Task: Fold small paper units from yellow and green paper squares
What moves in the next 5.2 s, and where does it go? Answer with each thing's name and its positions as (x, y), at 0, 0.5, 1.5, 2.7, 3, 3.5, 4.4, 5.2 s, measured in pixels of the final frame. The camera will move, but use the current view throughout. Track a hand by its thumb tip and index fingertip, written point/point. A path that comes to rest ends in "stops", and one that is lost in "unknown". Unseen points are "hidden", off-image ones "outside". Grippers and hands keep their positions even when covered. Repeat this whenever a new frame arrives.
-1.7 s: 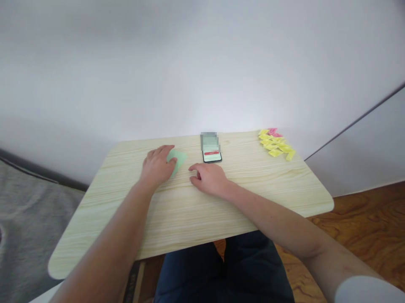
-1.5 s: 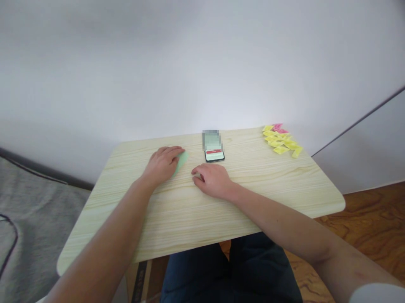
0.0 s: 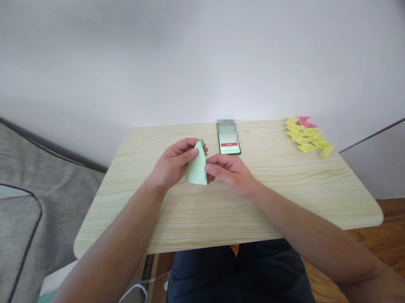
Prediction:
green paper square: hidden hidden hidden (207, 178) (208, 178) (215, 171) (224, 159) (241, 179)
stack of green paper squares: (197, 166) (196, 165) (198, 158) (201, 158) (201, 158) (204, 161) (182, 153) (179, 154)
left hand: (197, 151)/(201, 146) (210, 154)/(215, 151) (201, 156)/(200, 146) (200, 158)/(200, 157) (202, 160)/(201, 159) (200, 161)/(204, 160) (172, 147)/(170, 139) (227, 181)/(233, 179)
right hand: (206, 169)/(204, 171) (203, 165)/(205, 174) (213, 168)/(221, 176) (211, 170)/(216, 165) (218, 158)/(217, 167) (223, 153)/(223, 163) (240, 150)/(243, 154) (257, 182)/(255, 178)

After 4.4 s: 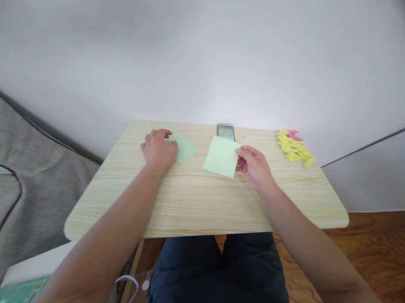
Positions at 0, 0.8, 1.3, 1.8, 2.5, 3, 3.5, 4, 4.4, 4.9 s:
green paper square: (222, 157) (235, 176) (235, 186) (233, 181) stops
left hand: (173, 143)/(172, 135) (222, 176)/(228, 175) (218, 193)/(228, 191) (219, 186)/(226, 182) (217, 188)/(231, 185) (219, 190)/(231, 185) (219, 191)/(232, 182) (219, 192)/(231, 185) stops
right hand: (237, 151)/(239, 155) (248, 180)/(247, 176) (248, 190)/(245, 190) (243, 182)/(242, 182) (242, 179)/(242, 180) (241, 179)/(241, 180) (241, 181)/(241, 181) (241, 181)/(241, 181) (242, 180)/(245, 168) (243, 180)/(248, 176)

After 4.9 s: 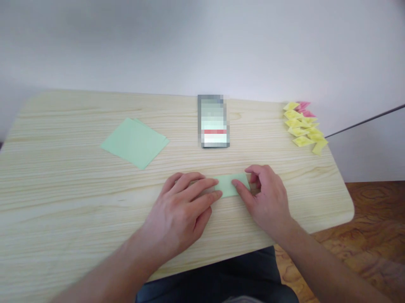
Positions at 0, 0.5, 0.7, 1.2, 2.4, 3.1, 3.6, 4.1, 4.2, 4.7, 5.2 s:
green paper square: (226, 185) (225, 185) (227, 185) (227, 186) (232, 185) (233, 184) (226, 176) (214, 169) (213, 170) (209, 173) (209, 173)
left hand: (209, 204)/(223, 196) (210, 202)/(223, 196) (209, 201)/(223, 195) (212, 201)/(222, 197) (226, 200)/(228, 184) (228, 196)/(229, 186) (220, 180)/(220, 179) (209, 169)/(205, 167) (208, 169)/(203, 166) (198, 168)/(192, 163) (201, 169)/(196, 163)
right hand: (239, 182)/(246, 175) (232, 190)/(241, 185) (229, 193)/(241, 184) (251, 189)/(252, 182) (251, 191)/(242, 179) (246, 186)/(241, 183) (234, 163)/(232, 161) (218, 168)/(215, 162) (216, 168)/(215, 163) (211, 168)/(210, 157) (214, 169)/(209, 160)

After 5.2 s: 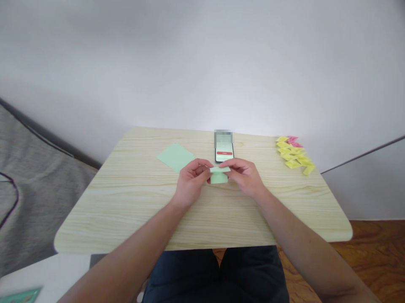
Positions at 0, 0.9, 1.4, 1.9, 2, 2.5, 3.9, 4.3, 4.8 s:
left hand: (214, 171)/(212, 168) (212, 167)/(211, 166) (215, 168)/(213, 171) stops
right hand: (223, 171)/(220, 166) (225, 171)/(219, 168) (228, 170)/(220, 164) (224, 170)/(223, 164) (224, 170)/(223, 166) (224, 171)/(224, 168) (225, 170)/(225, 172) (224, 170)/(225, 171) (222, 171)/(221, 176)

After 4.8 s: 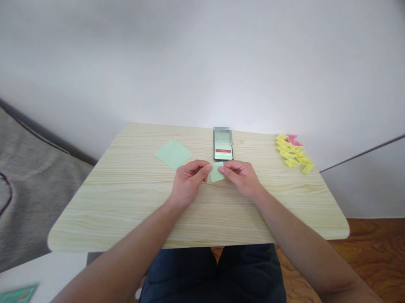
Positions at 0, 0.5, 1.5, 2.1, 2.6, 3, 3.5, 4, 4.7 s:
left hand: (213, 167)/(212, 171) (210, 164)/(210, 169) (210, 165)/(210, 168) (214, 169)/(212, 173) (213, 168)/(212, 173) (213, 169)/(211, 176) (212, 173)/(215, 168) (209, 168)/(206, 157) (210, 181)/(212, 180)
right hand: (220, 169)/(220, 174) (219, 171)/(217, 176) (219, 173)/(219, 178) (221, 170)/(222, 175) (222, 169)/(221, 168) (225, 165)/(224, 166) (223, 168)/(223, 165) (221, 171)/(221, 160) (223, 184)/(218, 186)

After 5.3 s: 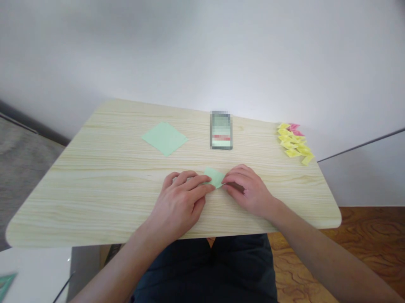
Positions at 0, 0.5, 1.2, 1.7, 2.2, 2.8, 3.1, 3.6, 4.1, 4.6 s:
green paper square: (214, 178) (213, 177) (212, 177) (212, 177) (213, 177) (213, 177) (212, 183) (216, 186) (218, 183) (218, 182)
left hand: (204, 195)/(215, 190) (203, 196)/(216, 189) (202, 197)/(214, 189) (203, 199)/(217, 189) (204, 199)/(217, 189) (205, 200)/(218, 189) (209, 209)/(219, 194) (207, 204)/(217, 199) (213, 195)/(219, 194) (215, 191)/(219, 189)
right hand: (226, 187)/(222, 186) (221, 181)/(223, 181) (221, 181)/(224, 182) (221, 180)/(226, 180) (225, 180)/(227, 177) (231, 183)/(222, 179) (222, 187)/(218, 185) (224, 188)/(221, 181) (224, 189)/(224, 175) (223, 189)/(224, 178)

